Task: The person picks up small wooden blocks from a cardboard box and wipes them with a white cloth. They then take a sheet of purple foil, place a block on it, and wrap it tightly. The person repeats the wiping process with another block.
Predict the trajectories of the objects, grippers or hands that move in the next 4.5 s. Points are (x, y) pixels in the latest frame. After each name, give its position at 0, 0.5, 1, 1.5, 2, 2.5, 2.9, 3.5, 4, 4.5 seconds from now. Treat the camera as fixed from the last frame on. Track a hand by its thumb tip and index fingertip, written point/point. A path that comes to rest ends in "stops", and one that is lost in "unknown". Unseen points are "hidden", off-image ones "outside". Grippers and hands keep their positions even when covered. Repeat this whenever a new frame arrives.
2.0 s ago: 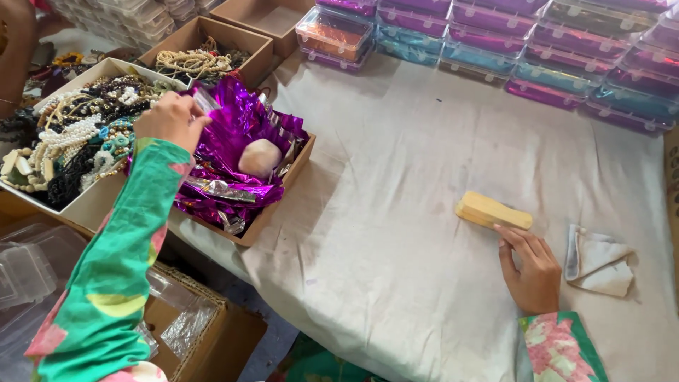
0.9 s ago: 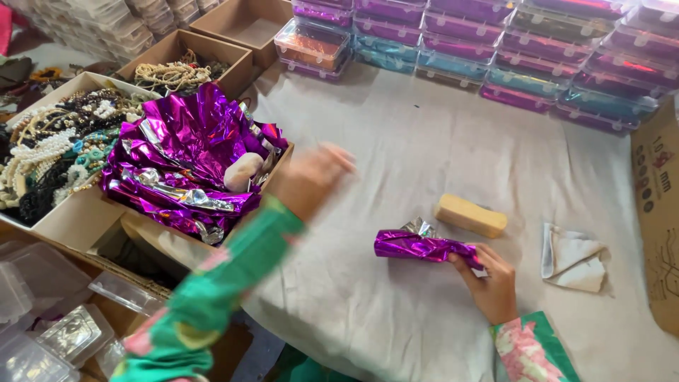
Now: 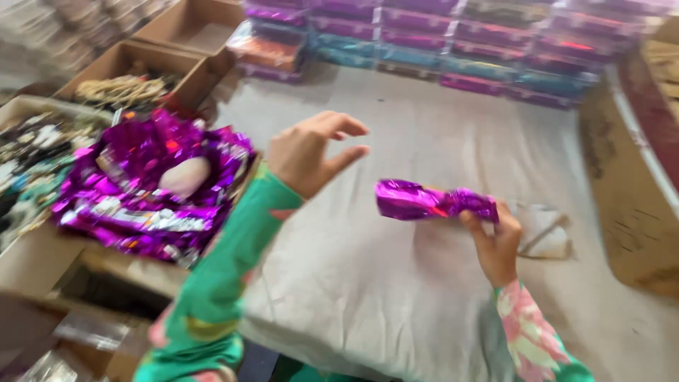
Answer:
purple foil sheet: (433, 203) (468, 142) (457, 158) (451, 148) (459, 151) (459, 142) (470, 149) (480, 150) (488, 147) (402, 107)
left hand: (363, 150)/(357, 133) (446, 148)/(442, 97) (452, 159)/(454, 146) (412, 122)/(406, 123) (412, 117)/(387, 101) (414, 117)/(394, 125) (425, 127)/(428, 111) (429, 149)/(438, 107) (413, 147)/(426, 129) (369, 103)/(360, 83)
right hand: (470, 211)/(472, 208) (508, 157)/(517, 138) (478, 183)/(496, 134) (502, 167)/(511, 139) (530, 151)/(556, 145) (536, 153)/(531, 139) (542, 149)/(540, 131) (522, 158)/(538, 136) (528, 163)/(564, 115) (505, 171)/(508, 145)

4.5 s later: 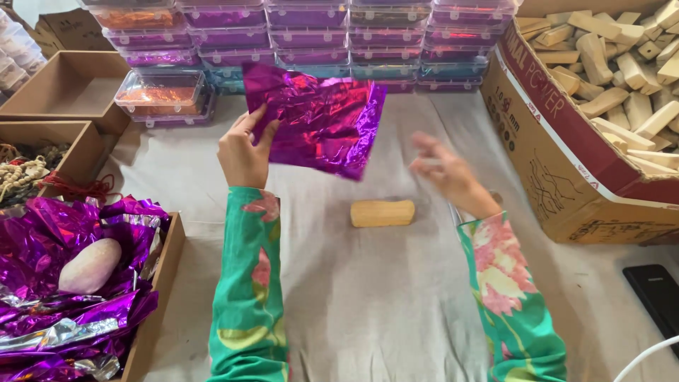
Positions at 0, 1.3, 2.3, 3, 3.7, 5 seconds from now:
purple foil sheet: (315, 119) (366, 176) (399, 176) stops
small stack of wooden blocks: (382, 213) (414, 185) (405, 197) stops
left hand: (278, 122)/(264, 103) (400, 240)/(394, 210) (365, 222)/(372, 173) (384, 216)/(392, 177) (368, 224)/(372, 178) (370, 216)/(376, 212)
right hand: (431, 159)/(428, 132) (417, 205)/(419, 185) (415, 203)/(410, 178) (410, 225)/(404, 184) (410, 216)/(404, 186) (415, 216)/(405, 184)

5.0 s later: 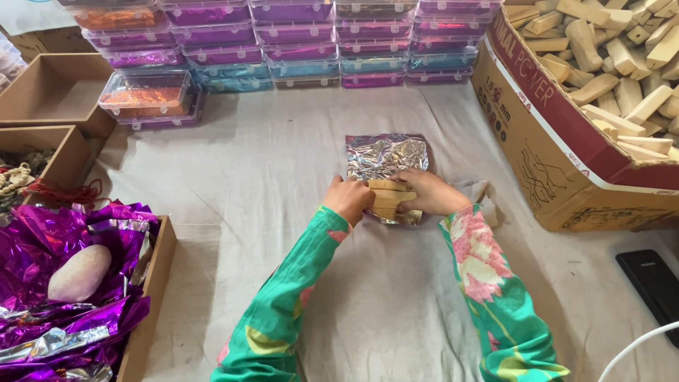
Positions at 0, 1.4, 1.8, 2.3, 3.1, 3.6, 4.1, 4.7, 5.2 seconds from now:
purple foil sheet: (386, 172) (380, 177) (378, 182) (377, 187) (381, 186) stops
left hand: (358, 213)/(364, 208) (375, 200)/(370, 187) (372, 196)/(369, 191) (369, 192)/(358, 199) (379, 206)/(370, 201) (379, 198)/(368, 200) (376, 198)/(367, 200) (374, 209)/(370, 184) (372, 215)/(370, 187)
right hand: (402, 211)/(392, 179) (399, 203)/(392, 181) (399, 196)/(397, 184) (396, 189)/(400, 188) (395, 186)/(398, 171) (402, 182)/(399, 165) (434, 162)/(437, 151) (408, 203)/(393, 177) (405, 206)/(395, 179)

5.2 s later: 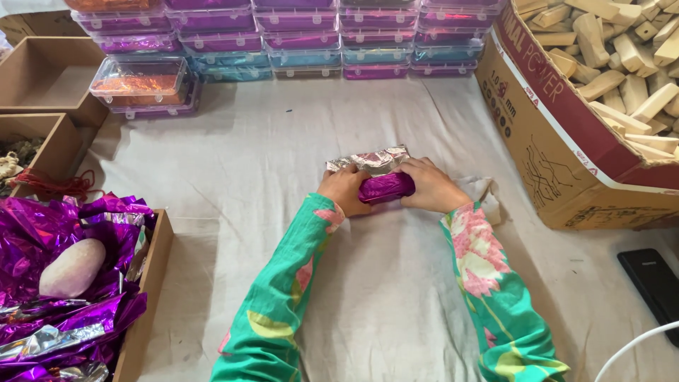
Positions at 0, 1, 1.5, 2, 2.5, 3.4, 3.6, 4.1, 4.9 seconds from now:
left hand: (370, 209)/(368, 181) (358, 171)/(350, 167) (370, 182)/(355, 155) (370, 183)/(363, 163) (369, 184)/(366, 166) (368, 183)/(365, 168) (367, 183)/(365, 172) (378, 202)/(370, 172) (370, 190)/(368, 184)
right hand: (404, 201)/(395, 173) (402, 202)/(392, 173) (402, 204)/(392, 172) (402, 183)/(413, 139) (407, 183)/(400, 154) (397, 192)/(402, 132) (397, 193)/(389, 162) (397, 191)/(391, 178) (393, 189)/(390, 180)

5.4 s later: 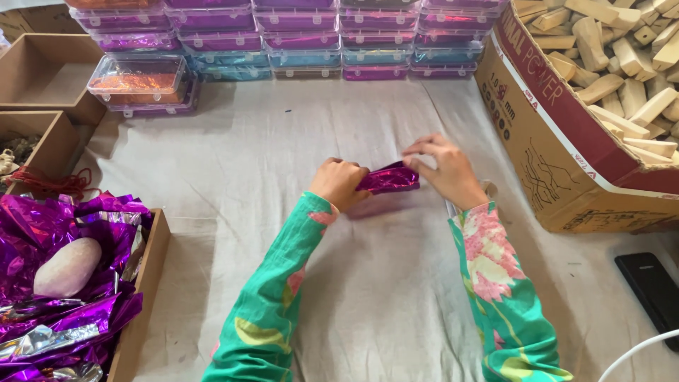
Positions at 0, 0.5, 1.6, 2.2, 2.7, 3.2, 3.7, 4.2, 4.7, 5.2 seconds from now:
purple foil sheet: (382, 179) (381, 172) (290, 148) (277, 152) (276, 152) (267, 157) stops
folded white cloth: (475, 202) (475, 202) (475, 202) (475, 202) (475, 202) (475, 202) (466, 196) (387, 195) (418, 203) (412, 191)
left hand: (368, 195)/(359, 183) (367, 188)/(360, 171) (289, 151)/(275, 156) (266, 152)/(260, 154) (261, 151)/(258, 156) (248, 89)/(247, 85) (145, 108)/(179, 105) (358, 144)/(345, 100) (394, 191)/(391, 185) (377, 189)/(368, 184)
right hand: (404, 166)/(403, 158) (427, 153)/(433, 133) (435, 140)/(439, 128) (438, 146)/(432, 131) (438, 148)/(429, 133) (443, 161)/(446, 140) (455, 198)/(465, 173) (420, 175)/(407, 152) (432, 145)/(437, 104) (481, 106)/(502, 74)

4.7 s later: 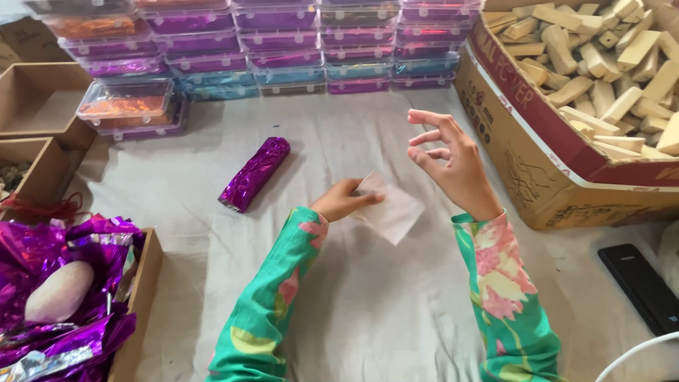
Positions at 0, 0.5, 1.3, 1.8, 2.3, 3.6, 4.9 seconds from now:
folded white cloth: (388, 208) (377, 208) (379, 213) (373, 212) (370, 215) (360, 190) (362, 218)
pair of pale wooden blocks: hidden hidden hidden (584, 107) (541, 78) (503, 57) (362, 196)
left hand: (379, 200)/(378, 194) (364, 198)/(356, 194) (367, 197)/(359, 200) (364, 196)/(354, 199) (361, 198)/(351, 198) (343, 178)/(336, 180) (358, 193)/(355, 187)
right hand: (410, 154)/(411, 116) (451, 116)/(466, 87) (584, 111)/(602, 95) (579, 117)/(589, 115) (560, 100)/(543, 91) (496, 92)/(530, 61) (375, 210)/(376, 199)

